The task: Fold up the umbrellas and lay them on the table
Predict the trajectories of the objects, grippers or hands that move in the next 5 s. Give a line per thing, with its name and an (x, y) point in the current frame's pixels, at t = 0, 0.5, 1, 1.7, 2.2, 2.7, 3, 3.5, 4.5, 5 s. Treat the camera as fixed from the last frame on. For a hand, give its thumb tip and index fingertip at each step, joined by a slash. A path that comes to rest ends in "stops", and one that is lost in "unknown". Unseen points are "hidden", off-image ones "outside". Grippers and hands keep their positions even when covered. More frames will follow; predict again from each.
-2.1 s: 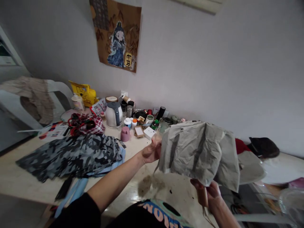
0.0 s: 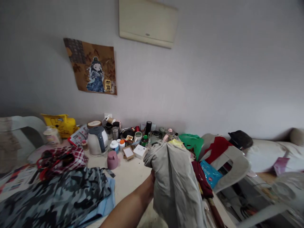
gray umbrella with wooden handle: hidden (160, 169) (160, 168) (189, 190) (183, 182) (185, 182) (176, 173) (173, 183) (177, 180) (176, 176)

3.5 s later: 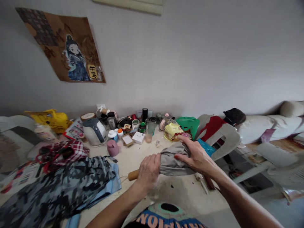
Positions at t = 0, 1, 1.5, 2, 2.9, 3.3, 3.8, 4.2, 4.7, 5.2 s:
gray umbrella with wooden handle: (169, 162) (173, 159) (172, 156) (177, 163) (178, 158) (179, 158) (180, 156) (180, 156) (179, 159) (179, 156)
left hand: (155, 166)/(160, 155) (171, 177)/(165, 160) (173, 176)/(171, 162) (176, 185)/(174, 165) (170, 168)/(161, 155) (166, 162)/(164, 160) (168, 163)/(166, 163) (167, 164)/(165, 166) (164, 160)/(160, 166) (172, 175)/(173, 179)
right hand: (179, 153)/(179, 138) (174, 145)/(180, 139) (180, 151)/(184, 135) (185, 148)/(186, 139) (185, 148)/(187, 143) (183, 148)/(186, 138) (186, 145)/(187, 136) (186, 144)/(188, 138) stops

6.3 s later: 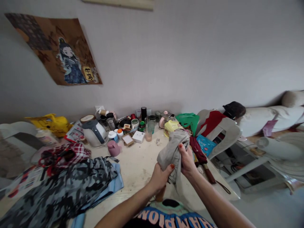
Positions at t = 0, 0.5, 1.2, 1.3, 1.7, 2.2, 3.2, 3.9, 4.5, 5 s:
gray umbrella with wooden handle: (173, 155) (175, 155) (181, 154) (181, 154) (180, 152) (177, 158) (171, 158) (170, 161) (167, 158) (168, 157)
left hand: (174, 164)/(173, 159) (176, 188)/(173, 182) (175, 185)/(178, 176) (176, 182)/(174, 180) (175, 178)/(164, 156) (172, 176)/(181, 162) (176, 173)/(177, 160) (176, 177)/(178, 162) (174, 174)/(174, 161) (176, 169)/(172, 158)
right hand: (178, 143)/(178, 140) (179, 146)/(179, 145) (182, 144)/(182, 139) (183, 144)/(182, 138) (180, 143)/(183, 139) (177, 153)/(171, 142) (179, 144)/(180, 138) (189, 129)/(192, 134) (189, 129)/(187, 128) (163, 141)/(172, 128)

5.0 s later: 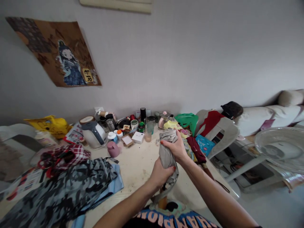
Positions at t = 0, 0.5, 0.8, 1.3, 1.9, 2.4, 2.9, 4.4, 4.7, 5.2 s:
gray umbrella with wooden handle: (168, 157) (168, 158) (169, 155) (172, 149) (170, 153) (174, 154) (170, 156) (176, 156) (175, 156) (173, 157)
left hand: (176, 169)/(172, 157) (175, 175)/(173, 171) (176, 173)/(176, 167) (172, 167)/(164, 150) (173, 169)/(166, 148) (173, 169)/(165, 147) (163, 155)/(158, 155) (169, 169)/(170, 171) (169, 168)/(174, 166) (162, 164)/(164, 167)
right hand: (162, 141)/(171, 128) (163, 143)/(166, 138) (163, 146)/(168, 139) (165, 143)/(171, 140) (166, 145)/(171, 143) (169, 147)/(172, 145) (167, 150)/(171, 147) (175, 147)/(176, 147) (174, 146)/(175, 145) (172, 147)/(174, 145)

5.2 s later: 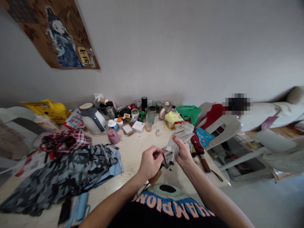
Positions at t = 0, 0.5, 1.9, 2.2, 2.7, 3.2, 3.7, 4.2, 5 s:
gray umbrella with wooden handle: (174, 148) (172, 147) (172, 147) (173, 149) (177, 152) (177, 152) (165, 148) (162, 147) (162, 146)
left hand: (162, 154)/(164, 156) (165, 145)/(160, 150) (170, 166)/(175, 162) (174, 167)/(176, 162) (176, 172)/(180, 166) (178, 171)/(178, 165) (171, 161)/(168, 157) (168, 160)/(164, 158) (168, 162)/(164, 157)
right hand: (173, 138)/(175, 135) (171, 136)/(174, 134) (169, 139)/(171, 134) (175, 147)/(171, 138) unknown

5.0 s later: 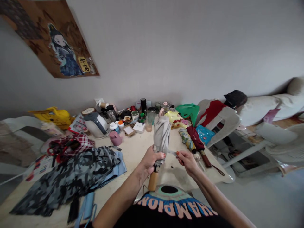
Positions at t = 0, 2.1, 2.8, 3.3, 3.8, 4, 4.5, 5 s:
gray umbrella with wooden handle: (161, 143) (172, 146) (181, 146) stops
camouflage umbrella: (75, 173) (75, 173) (75, 173) (75, 173) (58, 181) (49, 186) (50, 204) (140, 165)
left hand: (166, 157)/(162, 153) (167, 156)/(164, 150) (119, 169)/(121, 166) (74, 206)/(66, 205) unknown
right hand: (177, 152)/(179, 160) (177, 158)/(177, 152) (173, 158)/(175, 164) (157, 164)/(154, 159) (152, 169)/(149, 165) (151, 170)/(149, 168) (149, 161)/(148, 158) (153, 153)/(152, 140)

